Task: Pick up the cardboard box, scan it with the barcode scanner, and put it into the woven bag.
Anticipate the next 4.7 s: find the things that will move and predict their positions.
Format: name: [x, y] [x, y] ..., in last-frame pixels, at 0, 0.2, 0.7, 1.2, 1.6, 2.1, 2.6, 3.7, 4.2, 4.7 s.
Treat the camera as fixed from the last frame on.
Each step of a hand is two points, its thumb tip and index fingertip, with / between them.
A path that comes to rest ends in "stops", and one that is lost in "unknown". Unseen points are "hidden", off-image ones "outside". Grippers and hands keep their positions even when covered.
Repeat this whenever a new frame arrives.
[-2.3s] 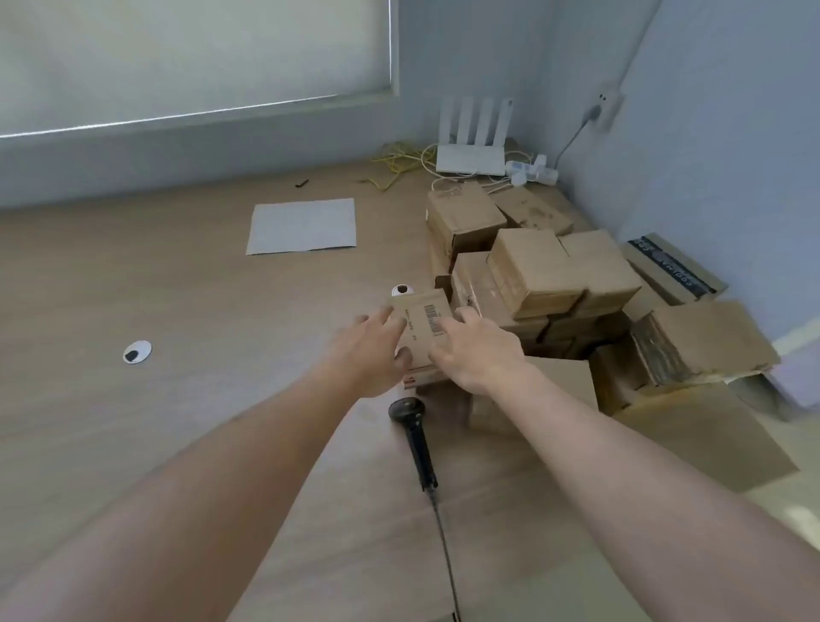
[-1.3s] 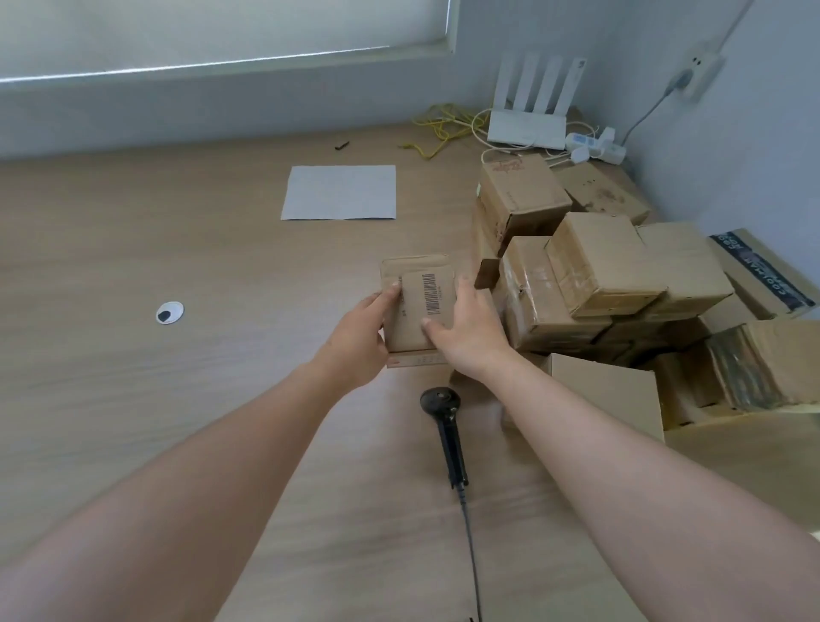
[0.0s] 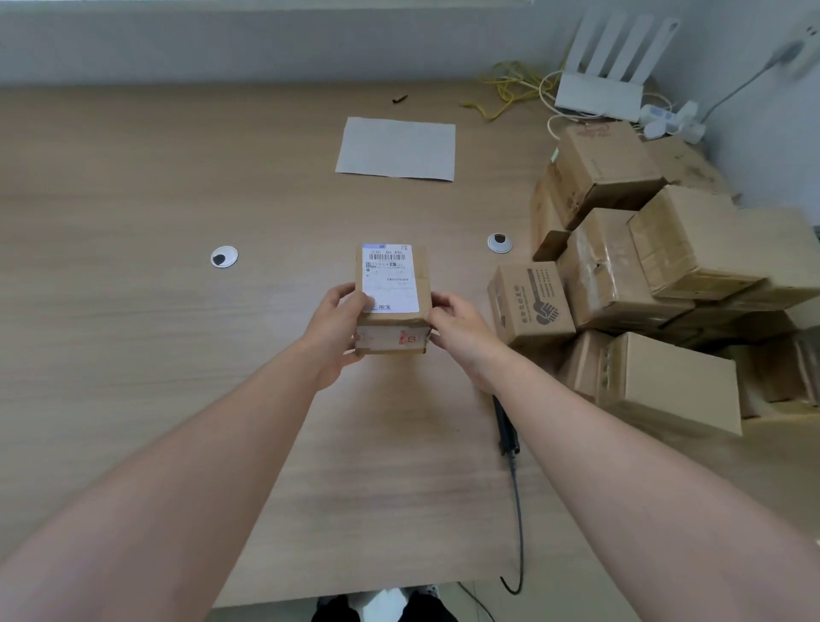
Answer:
small cardboard box with white and blue label: [392, 296] [399, 314] [422, 365] [422, 375] [395, 356] [335, 297] [294, 266] outside hidden hidden
black corded barcode scanner: [505, 423] [505, 423] [501, 392] [496, 392] [492, 359] [387, 312] [305, 293] outside hidden hidden
left hand: [371, 307]/[367, 288] [377, 329]/[370, 300] [404, 392]/[392, 350] [403, 405]/[393, 358] [377, 396]/[360, 337] [318, 346]/[301, 271] [274, 319]/[260, 248] outside outside unknown
right hand: [423, 313]/[420, 301] [454, 330]/[466, 312] [483, 388]/[519, 373] [484, 392]/[493, 393] [476, 356]/[479, 366] [378, 301]/[391, 338] [315, 289]/[329, 325] outside unknown

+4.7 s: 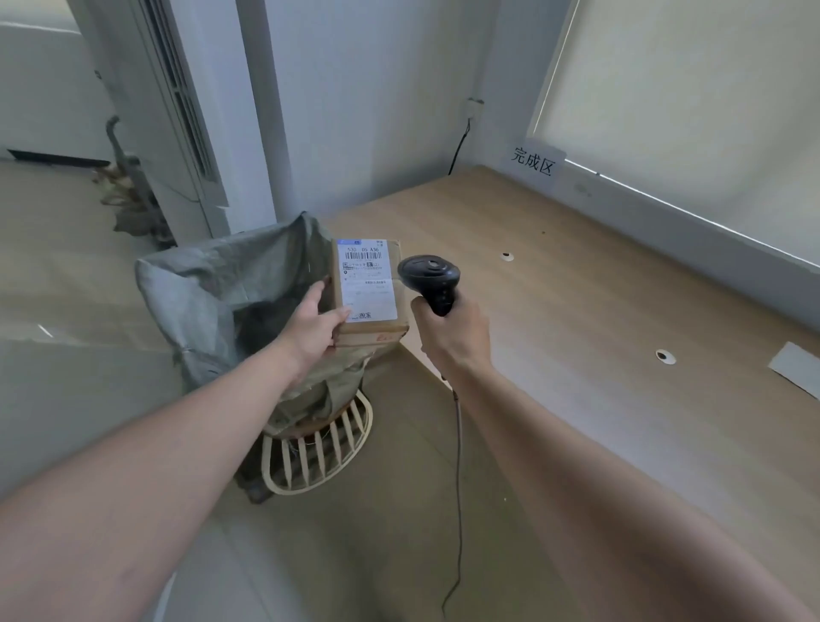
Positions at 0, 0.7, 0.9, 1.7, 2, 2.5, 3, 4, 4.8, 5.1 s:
small cardboard box with white and blue label: [369, 290] [315, 277] [316, 291] [320, 330] [313, 345] [313, 345] hidden hidden hidden hidden
black corded barcode scanner: [434, 287] [362, 252] [355, 258] [358, 268] [362, 265] [381, 248] [442, 270] outside outside outside
left hand: [347, 310]/[332, 279] [300, 291]/[291, 274] [301, 302]/[295, 287] [318, 320]/[315, 313] [332, 309]/[330, 304] [342, 274]/[339, 269] [387, 276]/[397, 264] outside outside outside
right hand: [418, 301]/[422, 314] [355, 260]/[360, 266] [349, 265]/[354, 271] [351, 275]/[354, 281] [355, 273]/[359, 278] [368, 253]/[371, 263] [427, 279]/[425, 289] outside outside outside

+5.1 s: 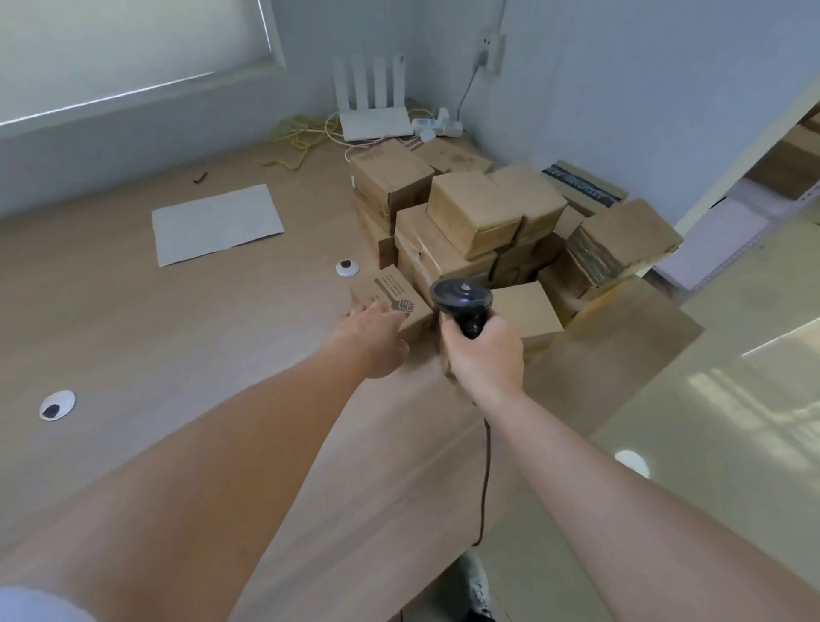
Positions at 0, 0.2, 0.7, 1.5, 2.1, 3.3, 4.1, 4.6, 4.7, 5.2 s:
black corded barcode scanner: [466, 309] [457, 304] [447, 302] [353, 343] [151, 454] [84, 485] [67, 516] stops
small cardboard box with printed logo and scribbled label: [392, 300] [389, 301] [377, 326] [278, 401] [117, 514] outside [14, 550] [35, 565] [38, 567] [5, 518]
left hand: [401, 341]/[403, 313] [402, 331]/[404, 299] [388, 344]/[382, 337] [323, 411]/[289, 376] [138, 543]/[105, 497] [7, 597]/outside outside outside outside outside
right hand: [444, 319]/[457, 320] [439, 314]/[448, 318] [430, 310]/[437, 319] [341, 363]/[351, 367] [134, 481]/[158, 478] [81, 509]/[96, 510] [70, 538]/[82, 543] stops

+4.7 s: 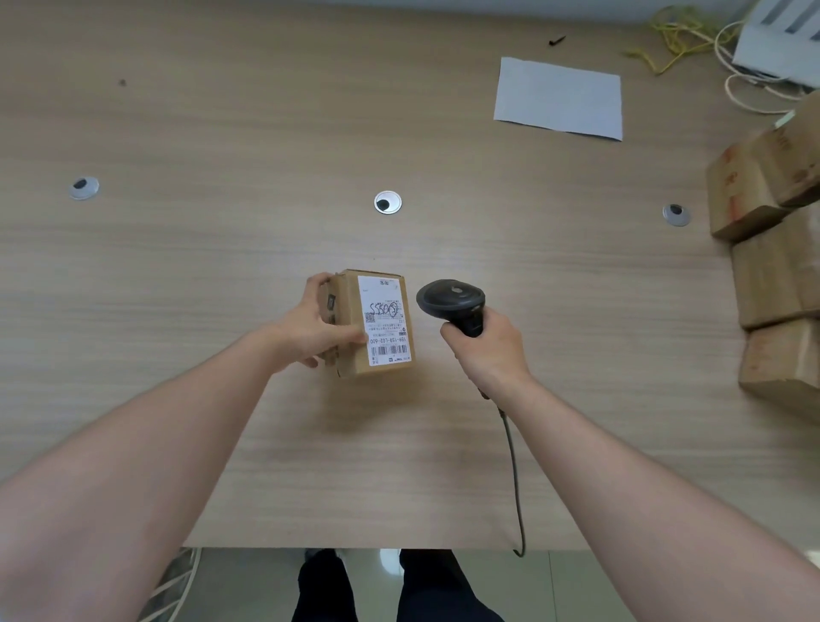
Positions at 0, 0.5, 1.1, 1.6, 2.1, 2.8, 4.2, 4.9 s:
black corded barcode scanner: [457, 308] [459, 308] [470, 319] [487, 317] [484, 309] [335, 344] outside outside
small cardboard box with printed logo and scribbled label: [366, 322] [363, 271] [364, 270] [385, 335] [401, 332] [199, 426] outside outside
left hand: [367, 341]/[339, 277] [351, 274]/[322, 238] [349, 281]/[320, 244] [363, 319]/[352, 282] [433, 358]/[387, 295] [271, 400]/[192, 318] outside outside
right hand: [449, 325]/[457, 335] [453, 326]/[464, 337] [466, 340]/[486, 354] [477, 334]/[489, 346] [474, 323]/[481, 332] [330, 369]/[349, 388] outside outside

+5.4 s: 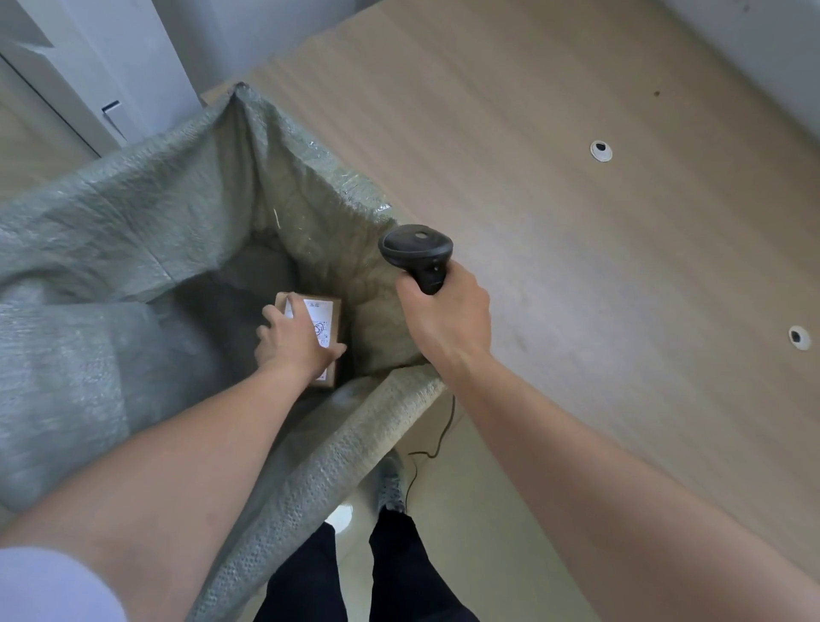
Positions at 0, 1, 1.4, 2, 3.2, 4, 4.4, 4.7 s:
black corded barcode scanner: [420, 259] [492, 313] [717, 572] outside outside outside outside outside
small cardboard box with printed logo and scribbled label: [311, 336] [300, 429] hidden hidden hidden hidden hidden hidden
left hand: [348, 349]/[289, 299] [372, 312]/[347, 289] [522, 470]/[502, 383] outside outside outside outside outside
right hand: [405, 271]/[413, 285] [469, 329]/[477, 352] [677, 595]/[666, 579] outside outside outside outside outside

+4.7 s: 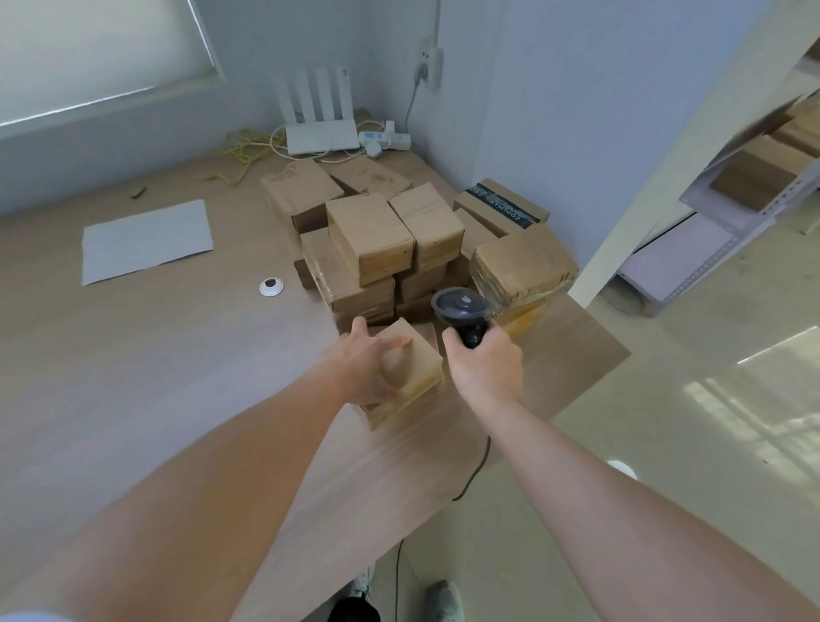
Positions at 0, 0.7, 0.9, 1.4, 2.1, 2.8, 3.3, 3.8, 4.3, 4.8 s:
black corded barcode scanner: [464, 317] [284, 367] [201, 405] [46, 497] [39, 488] [1, 489] outside outside outside outside
plain cardboard box with yellowish label: [397, 371] [212, 439] [136, 480] [11, 551] [28, 547] outside outside outside outside outside
left hand: [406, 398]/[409, 336] [233, 460]/[191, 414] [148, 500]/[105, 464] [3, 579]/outside [24, 580]/outside outside outside outside outside outside
right hand: [450, 327]/[461, 336] [274, 387]/[295, 391] [192, 428]/[215, 435] [35, 521]/[58, 526] [31, 508]/[51, 516] outside/[15, 511] outside outside outside outside

